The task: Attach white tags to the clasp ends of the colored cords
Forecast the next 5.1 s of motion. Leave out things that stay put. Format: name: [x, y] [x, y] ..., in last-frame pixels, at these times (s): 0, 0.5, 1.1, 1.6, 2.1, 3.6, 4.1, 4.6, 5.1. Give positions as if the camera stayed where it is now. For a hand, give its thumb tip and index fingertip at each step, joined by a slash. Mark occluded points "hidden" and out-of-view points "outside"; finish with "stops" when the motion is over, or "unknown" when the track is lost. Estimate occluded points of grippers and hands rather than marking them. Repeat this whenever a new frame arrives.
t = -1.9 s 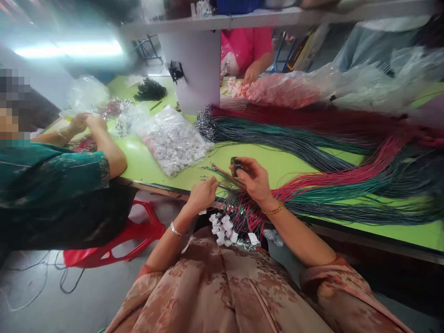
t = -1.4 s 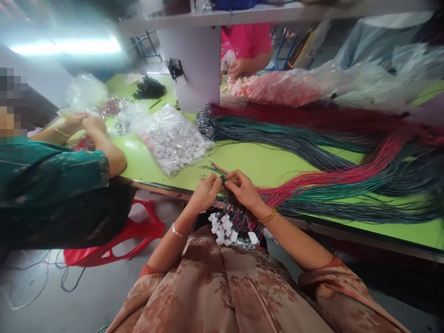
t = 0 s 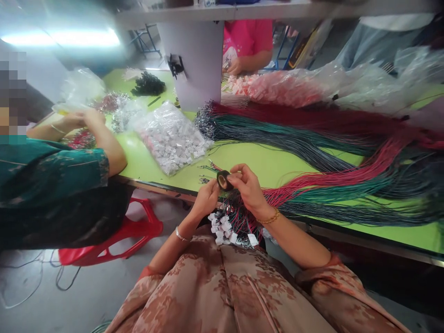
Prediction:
black tape roll: [224, 180] [228, 201] hidden hidden [269, 159] stops
small white plastic tag: hidden hidden hidden hidden hidden hidden [203, 162] [208, 175] [210, 182]
left hand: [220, 184]/[222, 192] [225, 188]/[216, 196] [221, 180]/[217, 188] [231, 213]/[227, 211] [207, 191]/[208, 183] [202, 158]/[203, 156] [205, 162]/[206, 158] [208, 171]/[207, 172] [211, 178]/[208, 181]
right hand: [228, 177]/[233, 174] [226, 194]/[227, 202] [221, 235]/[222, 241] [257, 159]/[257, 155] [214, 184]/[215, 182] [221, 180]/[222, 181] [216, 178]/[216, 179] [217, 180]/[218, 182] [216, 185]/[217, 188]

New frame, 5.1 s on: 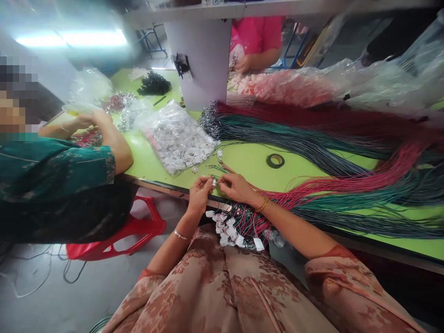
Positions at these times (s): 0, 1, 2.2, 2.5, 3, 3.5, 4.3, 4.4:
left hand: [215, 179]/[212, 181] [213, 180]/[211, 180] [215, 177]/[213, 178] [215, 177]/[213, 178] [215, 178]/[213, 178] [214, 177]/[213, 178] [229, 191]/[231, 189] [259, 226]/[268, 223]
right hand: [220, 185]/[220, 188] [218, 176]/[219, 178] [227, 170]/[229, 173] [236, 166]/[235, 168] [220, 170]/[221, 173] [225, 182]/[229, 188] [227, 175]/[228, 180] [226, 178]/[227, 180]

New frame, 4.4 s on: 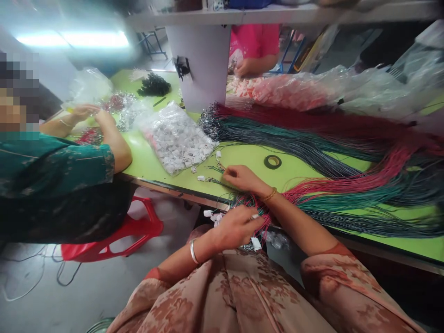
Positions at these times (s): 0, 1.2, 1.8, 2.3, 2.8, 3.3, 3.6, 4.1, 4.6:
small white plastic tag: [201, 178] [203, 178] [207, 180] [212, 183] [209, 186] [210, 184] [211, 183] [213, 182] [217, 186]
left hand: [256, 226]/[265, 223] [205, 179]/[202, 174] [205, 177]/[206, 178] [211, 178]/[211, 185] [211, 183]/[209, 187] [209, 181]/[208, 183] [210, 179]/[209, 180] [212, 180]/[211, 179] [217, 181]/[216, 182]
right hand: [224, 178]/[225, 181] [216, 179]/[218, 182] [218, 183]/[220, 185] [218, 186]/[219, 188] [221, 177]/[221, 179] [219, 169]/[219, 171] [214, 169]/[215, 172] [220, 182]/[222, 186] [220, 185]/[223, 190]

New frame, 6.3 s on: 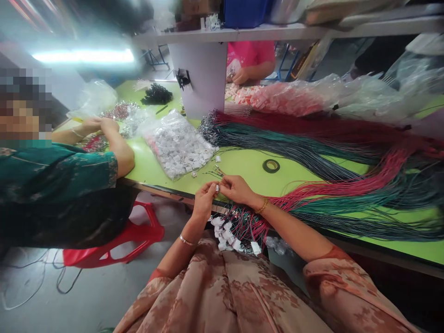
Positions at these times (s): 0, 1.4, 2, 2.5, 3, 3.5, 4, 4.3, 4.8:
small white plastic tag: [217, 188] [230, 226] stops
small white plastic tag: [194, 174] [194, 174] [210, 183] [214, 186] [215, 191] [212, 190] [214, 188] [216, 187] [218, 186]
left hand: [217, 184]/[216, 184] [222, 193]/[221, 187] [210, 181]/[208, 181] [215, 184]/[213, 183] [217, 187]/[214, 188] [214, 188]/[212, 189] [215, 185]/[213, 186] [216, 184]/[214, 185] [217, 182]/[216, 183]
right hand: [221, 188]/[224, 191] [221, 187]/[220, 189] [219, 185]/[220, 188] [218, 187]/[223, 192] [219, 187]/[219, 191] [216, 174]/[215, 175] [220, 181]/[221, 183] [224, 186]/[226, 189] [222, 185]/[227, 190]

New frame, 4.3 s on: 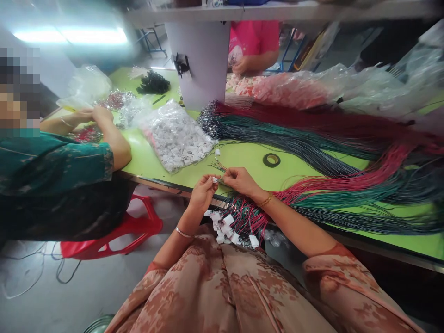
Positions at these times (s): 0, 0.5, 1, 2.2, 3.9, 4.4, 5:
left hand: [215, 177]/[213, 178] [217, 176]/[216, 176] [220, 175]/[219, 176] [217, 177]/[217, 177] [225, 189]/[222, 189] [226, 200]/[226, 194] [197, 164]/[202, 160]
right hand: [224, 179]/[226, 182] [221, 178]/[226, 183] [224, 181]/[226, 185] [226, 162]/[225, 164] [223, 193]/[217, 191] unknown

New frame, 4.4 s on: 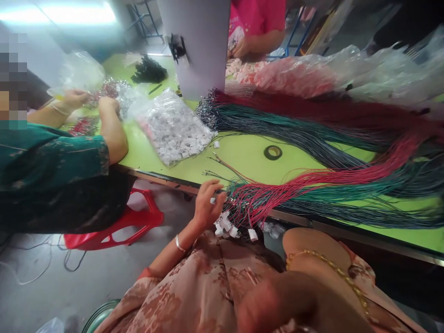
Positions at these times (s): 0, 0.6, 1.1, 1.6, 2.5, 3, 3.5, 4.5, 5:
small white plastic tag: hidden [196, 152] [190, 164] [203, 173] [211, 179] [209, 178] [208, 175] [216, 176] [213, 175]
left hand: [223, 194]/[223, 189] [195, 157]/[200, 153] [196, 166]/[193, 159] [202, 171]/[204, 165] [212, 176]/[211, 178] [211, 173]/[210, 176] [209, 172]/[207, 170] [216, 172]/[214, 173] [214, 171]/[211, 172]

